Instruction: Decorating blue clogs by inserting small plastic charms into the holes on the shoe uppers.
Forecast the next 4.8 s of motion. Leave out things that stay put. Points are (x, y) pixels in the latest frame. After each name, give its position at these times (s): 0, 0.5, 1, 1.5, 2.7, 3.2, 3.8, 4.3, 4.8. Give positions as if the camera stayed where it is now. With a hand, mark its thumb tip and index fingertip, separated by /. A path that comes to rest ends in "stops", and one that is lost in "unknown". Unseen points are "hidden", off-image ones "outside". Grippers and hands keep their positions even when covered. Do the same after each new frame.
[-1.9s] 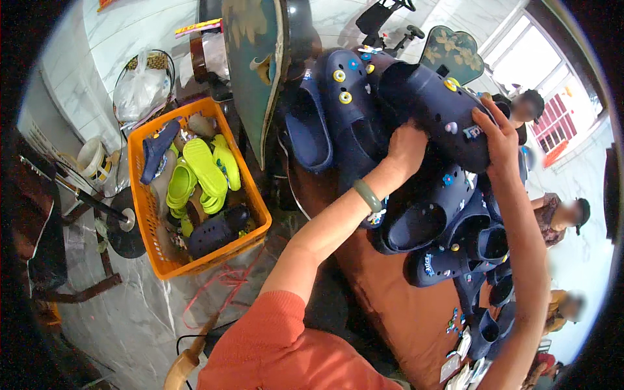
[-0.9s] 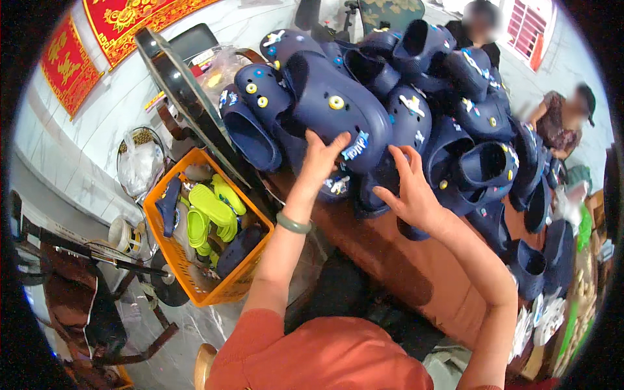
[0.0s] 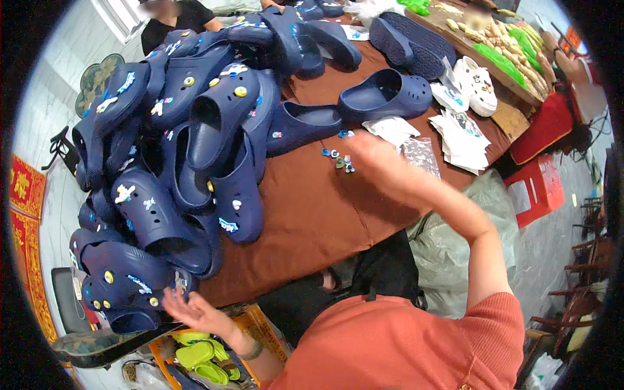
navy clog: (385, 97) (378, 94) (326, 228) (312, 231) (312, 232) (302, 224) (305, 224) stops
green leaf charm: (339, 163) (339, 163) (339, 163) (339, 163) hidden hidden (352, 177) (379, 173) (393, 175)
blue and pink cartoon charm: (345, 134) (345, 134) (345, 134) hidden (372, 154) hidden hidden (376, 167) (376, 167)
left hand: (190, 292)/(165, 294) (264, 259)/(264, 252) (302, 273)/(309, 269) (315, 248)/(302, 231) (302, 222)/(310, 211) (303, 204)/(314, 196) (296, 203)/(310, 196) (282, 203)/(309, 197) (283, 200)/(309, 196)
right hand: (360, 163)/(349, 144) (411, 117)/(407, 107) (332, 288)/(325, 279) (323, 131)/(324, 130) (375, 160)/(376, 147) (367, 165)/(366, 157) (357, 176)/(355, 168) (378, 177)/(381, 169) (383, 157)/(393, 152)

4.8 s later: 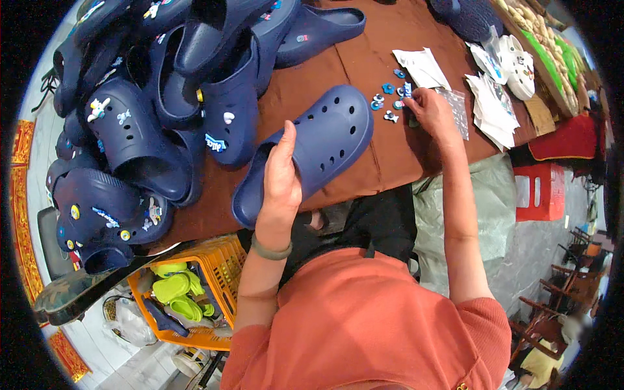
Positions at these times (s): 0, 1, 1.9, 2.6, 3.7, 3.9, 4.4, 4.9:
blue and white Alice banner charm: (408, 92) (362, 118) (354, 105) (346, 105) (349, 112) stops
left hand: (285, 121)/(316, 121) (294, 123)/(325, 120) (303, 126)/(328, 121) (315, 133)/(331, 124) (307, 166)/(312, 157) unknown
right hand: (406, 100)/(416, 98) (364, 113)/(364, 105) (367, 121)/(359, 102) (373, 126)/(356, 106) (391, 123)/(395, 124) (404, 116)/(403, 120) (410, 130)/(409, 133) (396, 125)/(397, 127)

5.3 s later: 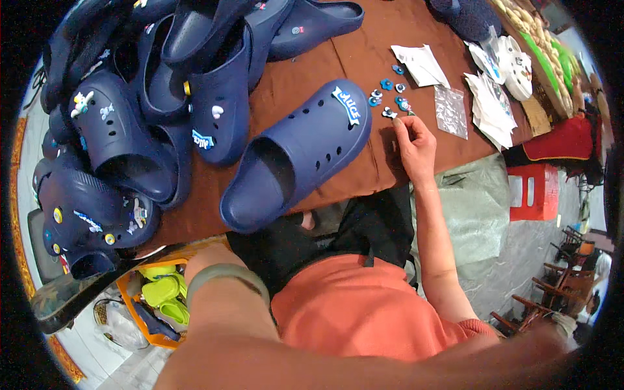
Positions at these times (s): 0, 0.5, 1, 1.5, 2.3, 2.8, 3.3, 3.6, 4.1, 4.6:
navy clog: (295, 154) (295, 154) (295, 154) (295, 154) (295, 154) (307, 147) stops
green leaf charm: hidden hidden hidden hidden (425, 120) (423, 126) (352, 147) (346, 148) (348, 143) (347, 142)
left hand: (240, 330)/(277, 295) (283, 378)/(325, 351) outside/(283, 373) (454, 360)/(464, 317) (203, 186)/(229, 175) (298, 121)/(320, 119) (300, 120)/(322, 118) (298, 124)/(325, 122) (299, 125)/(324, 127) (297, 128)/(322, 133)
right hand: (397, 121)/(398, 126) (397, 124)/(397, 128) (405, 120)/(404, 123) (407, 124)/(405, 130) (425, 113)/(428, 112) (412, 131)/(420, 121) (352, 158)/(357, 150) (350, 159)/(355, 153) (350, 168)/(350, 157) (346, 179)/(345, 157)

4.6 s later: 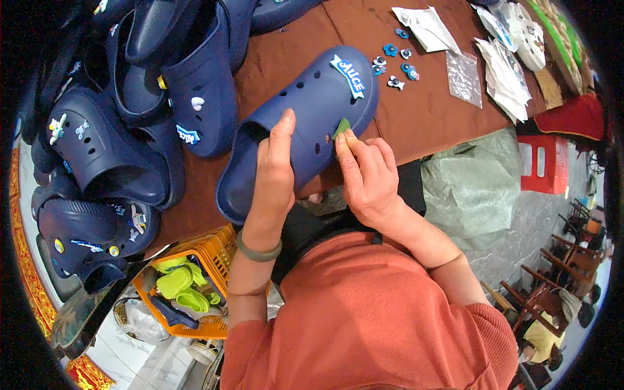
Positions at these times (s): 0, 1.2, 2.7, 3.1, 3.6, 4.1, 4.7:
navy clog: (300, 127) (292, 134) (285, 131) (297, 127) (295, 126) (290, 129) (287, 133)
white rabbit charm: (395, 83) (409, 79) (286, 85) (291, 81) stops
small white and lilac charm: (379, 61) (379, 61) (379, 61) (379, 61) (378, 70) (342, 146) (317, 147)
left hand: (284, 111)/(315, 112) (322, 141)/(330, 124) (286, 117)/(302, 110) (276, 103)/(311, 108) (277, 110)/(301, 107) (277, 109)/(303, 111) (283, 113)/(310, 126)
right hand: (347, 160)/(344, 136) (405, 85)/(408, 71) (303, 103)/(291, 87) (391, 65)/(393, 54) (380, 75)/(378, 59) (344, 149)/(345, 138) (323, 149)/(327, 140)

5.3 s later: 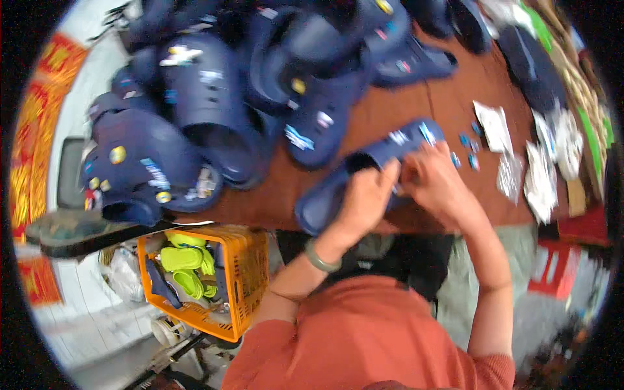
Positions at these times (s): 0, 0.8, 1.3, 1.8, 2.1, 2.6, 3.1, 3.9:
navy clog: (371, 171) (364, 166) (134, 50) (106, 76) (106, 76) (106, 76) (106, 76) hidden
left hand: (393, 163)/(390, 182) (384, 243)/(355, 217) (217, 170)/(128, 173) (197, 153)/(137, 160) (205, 162)/(145, 168) (376, 182)/(371, 144) (402, 149)/(381, 130) (418, 149)/(410, 130)
right hand: (404, 183)/(410, 179) (502, 216)/(483, 157) outside/(229, 10) (122, 66)/(149, 64) (197, 184)/(198, 177) (409, 208)/(415, 204) (535, 91)/(550, 86) (460, 257)/(467, 245)

